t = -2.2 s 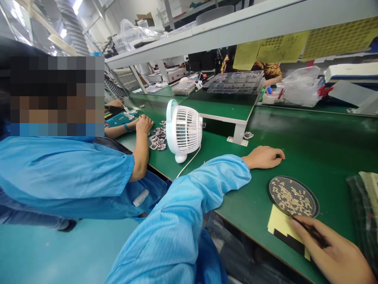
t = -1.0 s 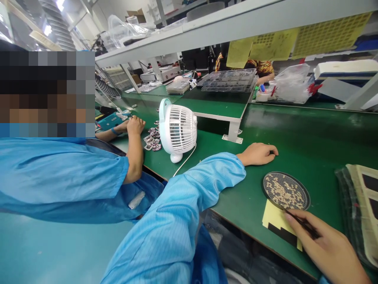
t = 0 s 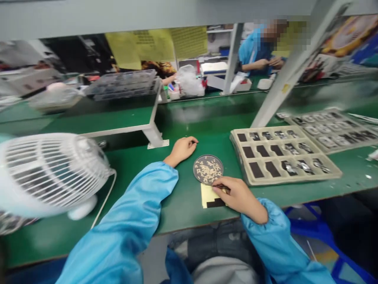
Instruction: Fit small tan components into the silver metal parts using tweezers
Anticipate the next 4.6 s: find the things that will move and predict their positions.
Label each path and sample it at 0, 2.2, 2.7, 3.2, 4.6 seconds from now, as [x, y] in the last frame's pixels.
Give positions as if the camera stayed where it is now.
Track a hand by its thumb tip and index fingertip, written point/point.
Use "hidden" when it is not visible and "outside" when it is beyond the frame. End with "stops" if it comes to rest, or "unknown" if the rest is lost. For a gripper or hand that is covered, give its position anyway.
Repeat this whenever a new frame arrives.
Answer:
right hand: [215, 188]/[213, 187] [214, 186]/[213, 179] stops

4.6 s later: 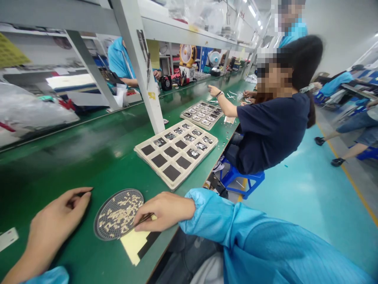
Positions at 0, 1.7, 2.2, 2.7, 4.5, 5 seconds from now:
black tweezers: [144, 219] [145, 218] [145, 218] [144, 219] [151, 205] [154, 203]
silver square casing: [165, 121] hidden hidden hidden hidden [35, 257]
right hand: [135, 232]/[135, 225] [134, 232]/[134, 224] [135, 232]/[134, 224] [135, 233]/[135, 225] [140, 219]/[155, 221] [142, 222]/[141, 220]

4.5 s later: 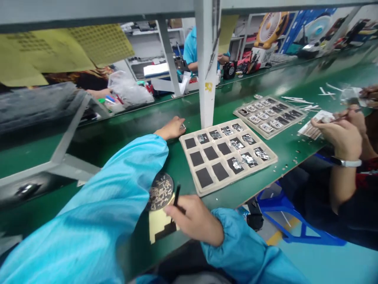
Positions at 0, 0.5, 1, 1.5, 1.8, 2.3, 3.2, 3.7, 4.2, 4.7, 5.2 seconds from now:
black tweezers: [176, 200] [179, 201] [176, 205] [175, 204] [173, 207] [172, 207] [174, 212] [172, 213] [172, 211] [170, 217] [172, 217]
silver square casing: hidden [129, 184] [142, 224] [151, 222] [152, 222] stops
right hand: [163, 210]/[175, 218] [165, 212]/[165, 208] [164, 220]/[165, 220] [164, 221]/[165, 220] [160, 224]/[164, 222] [160, 224]/[163, 221] [161, 224]/[164, 219] [159, 227]/[162, 223] [160, 226]/[161, 223] [160, 223]/[157, 220] [161, 223]/[155, 223]

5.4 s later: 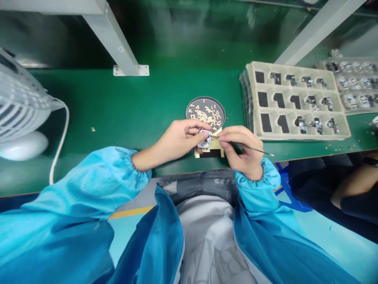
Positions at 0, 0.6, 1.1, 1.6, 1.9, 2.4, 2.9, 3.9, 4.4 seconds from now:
black tweezers: [241, 145] [247, 145] [246, 140] [288, 66] [285, 65] [244, 112] [222, 117] [231, 115] [224, 118]
silver square casing: [205, 139] [203, 138] [201, 135] [193, 125] [201, 125] [205, 122] [207, 120] [208, 120] [210, 123]
small metal module: [276, 78] [276, 78] [276, 78] [276, 76] [274, 75] [227, 118] [210, 116] [208, 119] [210, 123]
left hand: [210, 136]/[212, 131] [211, 128]/[211, 128] [207, 125]/[210, 122] [208, 124]/[202, 118] [200, 109]/[202, 117] [198, 120]/[203, 112] [202, 126]/[208, 106] [205, 127]/[207, 109] [208, 130]/[210, 118]
right hand: [222, 144]/[219, 141] [222, 147]/[221, 141] [226, 149]/[226, 146] [279, 77]/[280, 75] [274, 78]/[279, 78] [225, 119]/[230, 115] [203, 125]/[209, 132] [205, 121]/[217, 125] [203, 127]/[212, 124]

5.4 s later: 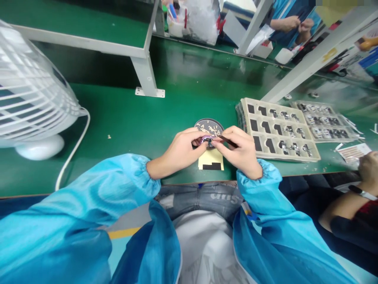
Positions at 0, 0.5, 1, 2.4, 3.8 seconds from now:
black tweezers: [228, 142] [225, 132] [226, 145] [224, 154] [223, 153]
silver square casing: [207, 140] [202, 134] [177, 89] stops
small metal module: [209, 141] [204, 135] [176, 89] stops
left hand: [206, 143]/[212, 138] [200, 134]/[206, 129] [183, 88]/[178, 82] [193, 111]/[199, 110] [194, 111]/[198, 111]
right hand: [213, 142]/[214, 140] [212, 135]/[213, 135] [220, 144]/[217, 142] [214, 158]/[216, 153] [214, 157]/[216, 152]

